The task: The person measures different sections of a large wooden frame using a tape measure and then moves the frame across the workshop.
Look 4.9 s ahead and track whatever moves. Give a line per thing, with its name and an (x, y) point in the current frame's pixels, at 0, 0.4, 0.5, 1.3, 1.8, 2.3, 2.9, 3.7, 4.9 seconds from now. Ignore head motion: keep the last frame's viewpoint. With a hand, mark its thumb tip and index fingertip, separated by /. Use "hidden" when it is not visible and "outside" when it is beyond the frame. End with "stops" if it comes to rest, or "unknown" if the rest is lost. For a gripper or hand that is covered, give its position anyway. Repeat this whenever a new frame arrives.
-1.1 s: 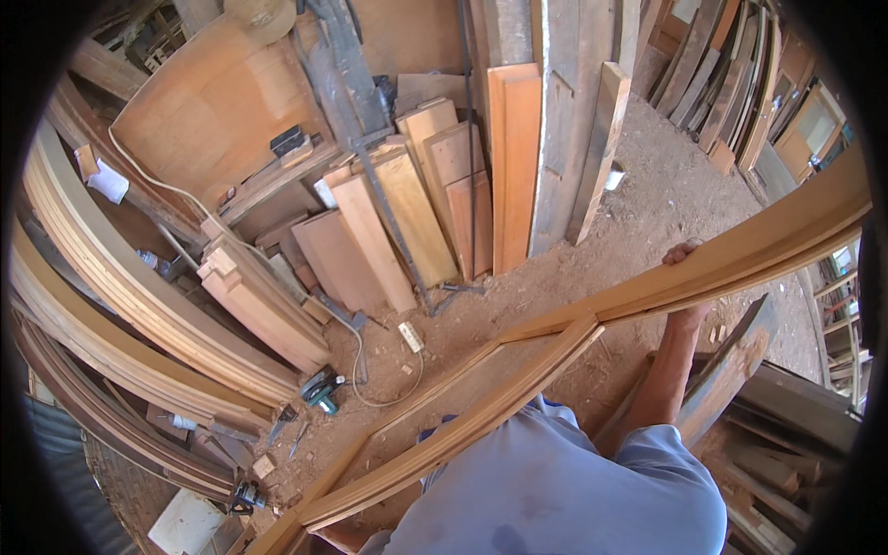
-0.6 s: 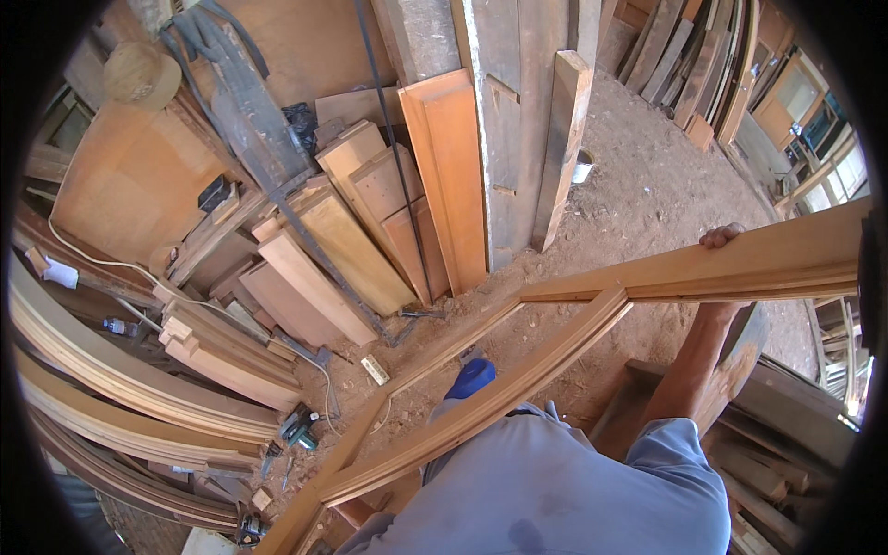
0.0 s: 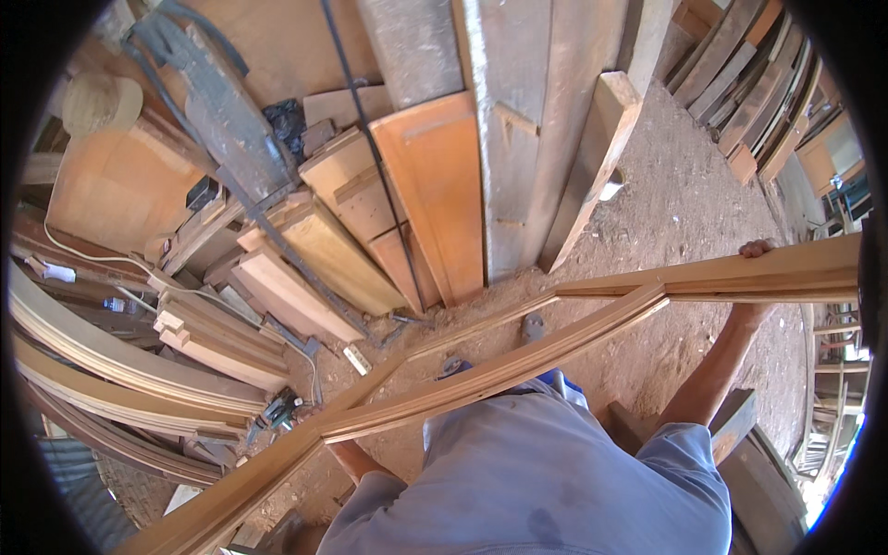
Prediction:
large light wooden frame: (499, 375) (543, 305) (535, 290) (486, 235) (548, 281) (587, 255) (527, 265) (518, 239) (548, 190)
short thick wooden beam: (592, 169) (592, 169) (592, 169) (592, 169) (592, 169) (592, 169) (592, 169) (592, 169) (552, 160)
left hand: (322, 444)/(319, 430) (326, 380)/(323, 368) (323, 370)/(319, 359) (296, 311)/(293, 306) (299, 393)/(311, 381) (333, 404)/(339, 390) (321, 337)/(324, 324) (324, 308)/(327, 293) (574, 170)/(564, 172)
right hand: (778, 258)/(769, 255) (738, 192)/(734, 192) (729, 177)/(722, 176) (673, 105)/(657, 103) (728, 182)/(715, 176) (750, 166)/(740, 166) (739, 139)/(738, 135) (606, 115)/(631, 90) (684, 86)/(658, 83)

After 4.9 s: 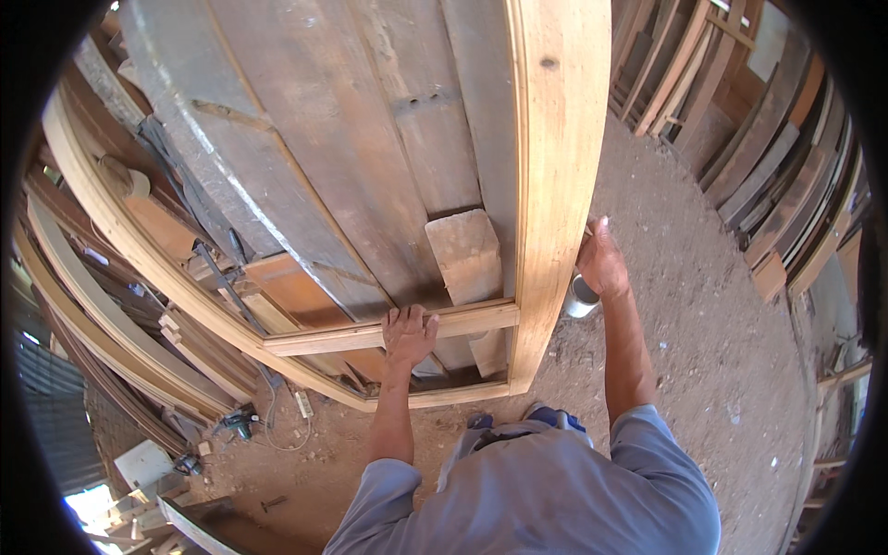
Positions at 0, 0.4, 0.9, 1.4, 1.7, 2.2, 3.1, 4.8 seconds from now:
large light wooden frame: (388, 333) (381, 348) (385, 383) (388, 385) (403, 374) (376, 376) (396, 364) (405, 327)
short thick wooden beam: (473, 284) (477, 281) (482, 286) (513, 322) (580, 261) (548, 297) (595, 285) (634, 368)
left hand: (428, 316)/(422, 315) (428, 324)/(421, 328) (423, 356)/(420, 362) (419, 361)/(414, 366) (410, 355)/(407, 363) (397, 368)/(387, 360) (419, 341)/(415, 342) (621, 391)/(613, 344)
right hand: (601, 217)/(569, 213) (559, 212)/(556, 192) (479, 277)/(444, 220) (566, 279)/(554, 223) (603, 241)/(590, 216) (591, 252)/(583, 249) (633, 219)/(635, 215) (688, 313)/(666, 312)

